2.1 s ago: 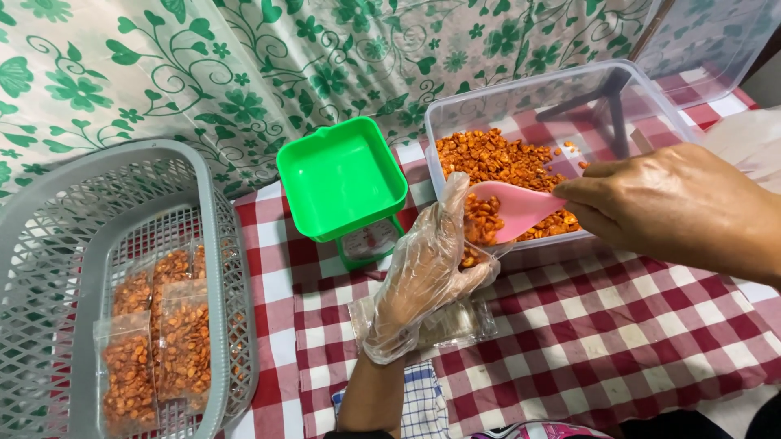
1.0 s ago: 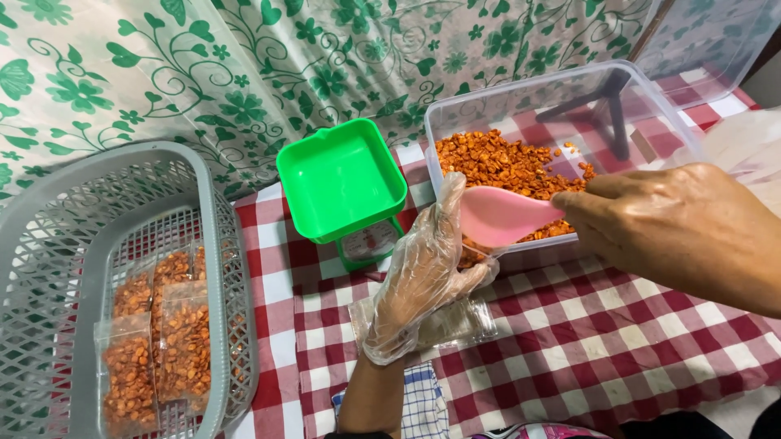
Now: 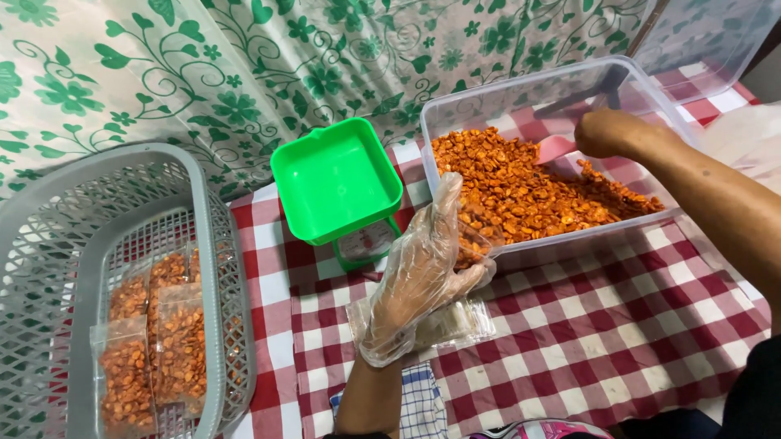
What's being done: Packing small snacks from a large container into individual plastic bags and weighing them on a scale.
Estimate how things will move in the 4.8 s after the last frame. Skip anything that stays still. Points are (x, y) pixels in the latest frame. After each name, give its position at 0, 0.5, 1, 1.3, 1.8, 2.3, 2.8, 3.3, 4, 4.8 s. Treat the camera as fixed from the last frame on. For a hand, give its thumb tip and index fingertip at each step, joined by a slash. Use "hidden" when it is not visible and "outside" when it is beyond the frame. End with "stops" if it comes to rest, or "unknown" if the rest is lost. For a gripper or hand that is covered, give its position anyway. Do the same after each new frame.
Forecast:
pink plastic spoon: (566, 146) (559, 133) (572, 148) (550, 199) (532, 209) (534, 211) (587, 120) (581, 155) (569, 136) (555, 193)
right hand: (586, 136)/(590, 154) (584, 134)/(578, 133) (620, 153)/(601, 138) (605, 206)/(578, 179) (592, 213)/(576, 199) (594, 226)/(577, 196) (629, 105)/(639, 139) (617, 141)/(621, 158) (587, 137)/(583, 135) (613, 201)/(586, 176)

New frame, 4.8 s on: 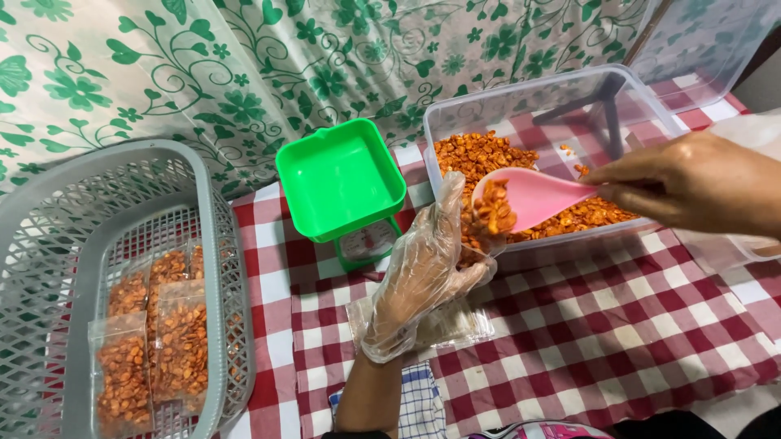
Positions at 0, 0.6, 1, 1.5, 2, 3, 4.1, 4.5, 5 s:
pink plastic spoon: (554, 194) (535, 208) (535, 201) (557, 157) (517, 162) (515, 186) stops
clear zip bag of orange snacks: (475, 248) (473, 245) (468, 240) (431, 242) (430, 241) (424, 241) (437, 215) (396, 241) (352, 223)
left hand: (485, 261)/(458, 180) (489, 259)/(454, 176) (490, 257)/(443, 173) (465, 252)/(388, 165) (461, 250)/(413, 168) (461, 243)/(359, 169) (446, 249)/(424, 196) (374, 237)/(370, 213) (331, 220)/(321, 215)
right hand: (610, 202)/(584, 178) (598, 226)/(574, 195) (593, 237)/(578, 194) (595, 172)/(591, 156) (565, 183)/(531, 166) (450, 315)/(449, 214) (437, 251)/(436, 186) (430, 293)/(408, 218) (353, 218)/(348, 195)

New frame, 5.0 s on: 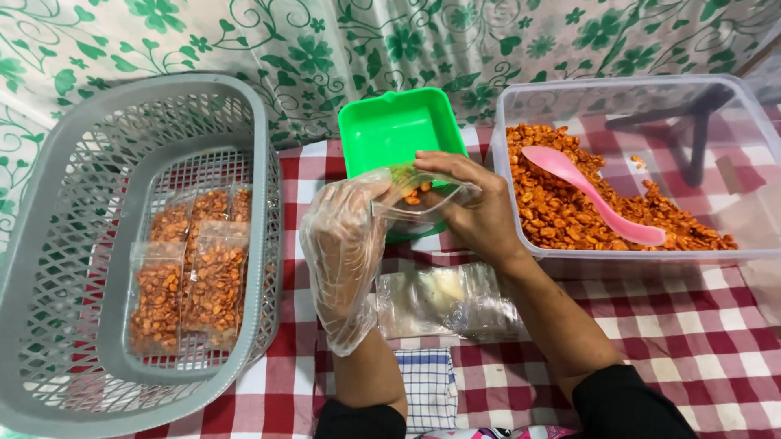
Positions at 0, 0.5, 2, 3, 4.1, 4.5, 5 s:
clear zip bag of orange snacks: (415, 198) (412, 185) (410, 178) (446, 222) (498, 247) (493, 251) (500, 260)
left hand: (395, 190)/(386, 183) (405, 196)/(390, 172) (412, 195)/(393, 164) (439, 234)/(433, 221) (465, 233)/(462, 229) (464, 226)/(455, 228) (481, 236)/(474, 234)
right hand: (415, 193)/(417, 168) (446, 202)/(439, 151) (441, 197)/(435, 153) (481, 273)/(472, 228) (522, 217)/(519, 221) (523, 219)/(516, 227) (520, 230)/(518, 233)

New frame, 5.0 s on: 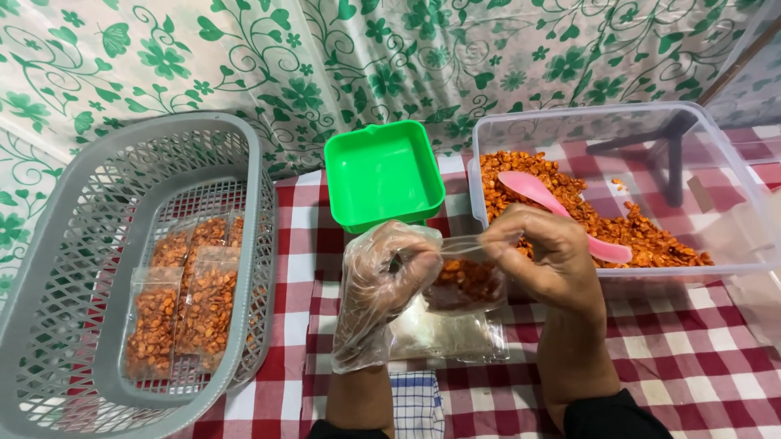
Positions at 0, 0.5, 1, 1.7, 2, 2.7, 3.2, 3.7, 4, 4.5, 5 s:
clear zip bag of orange snacks: (465, 273) (462, 280) (456, 257) (463, 244) (429, 232) (478, 190) (484, 210) (485, 202) (499, 194) (457, 212) (423, 206)
left hand: (444, 251)/(440, 248) (448, 246)/(447, 246) (432, 232)/(426, 241) (479, 280)/(450, 194) (414, 232)/(373, 160) (450, 265)/(440, 212) (459, 262)/(448, 200) (467, 269)/(453, 190) (459, 270)/(439, 196) (397, 232)/(374, 199) (398, 247)/(345, 175)
right hand: (485, 245)/(482, 247) (480, 244)/(480, 252) (485, 233)/(487, 236) (524, 200)/(529, 184) (486, 232)/(469, 218) (472, 216)/(480, 217) (510, 215)/(491, 170) (498, 215)/(523, 147) (510, 200)/(557, 141) (521, 196)/(568, 132) (486, 216)/(499, 180)

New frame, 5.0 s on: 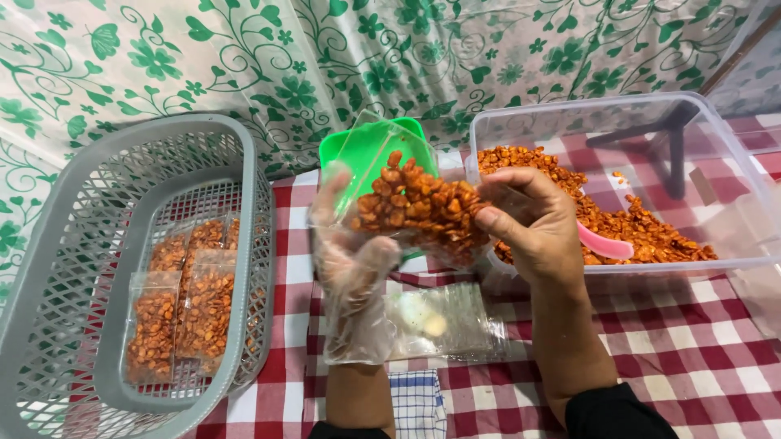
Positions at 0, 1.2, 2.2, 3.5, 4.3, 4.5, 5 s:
clear zip bag of orange snacks: (419, 205) (447, 209) (450, 216) (452, 207) (446, 202) stops
left hand: (393, 248)/(338, 175) (446, 252)/(411, 184) (452, 263)/(431, 206) (446, 243)/(426, 216) (431, 231)/(417, 213) (428, 229)/(417, 215) (446, 245)/(428, 218)
right hand: (483, 214)/(495, 176) (444, 241)/(452, 197) (465, 223)/(471, 175) (465, 229)/(470, 184) (448, 239)/(454, 213) (450, 236)/(453, 206) (459, 227)/(469, 203)

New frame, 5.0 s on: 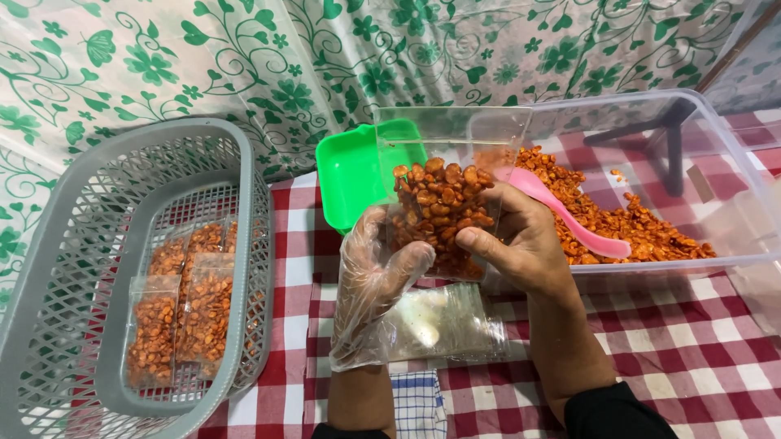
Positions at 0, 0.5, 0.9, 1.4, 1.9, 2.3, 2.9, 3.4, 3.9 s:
clear zip bag of orange snacks: (443, 202) (439, 205) (426, 195) (424, 195) (423, 195) (422, 194) (411, 194) stops
left hand: (441, 247)/(422, 220) (439, 248)/(413, 214) (441, 247)/(408, 210) (443, 247)/(414, 208) (447, 250)/(414, 209) (445, 252)/(407, 200) (441, 246)/(398, 198) (433, 246)/(393, 199) (427, 245)/(387, 197)
right hand: (454, 229)/(464, 204) (457, 232)/(462, 205) (444, 252)/(446, 213) (447, 248)/(452, 213) (448, 249)/(454, 211) (447, 250)/(448, 207) (449, 244)/(446, 206) stops

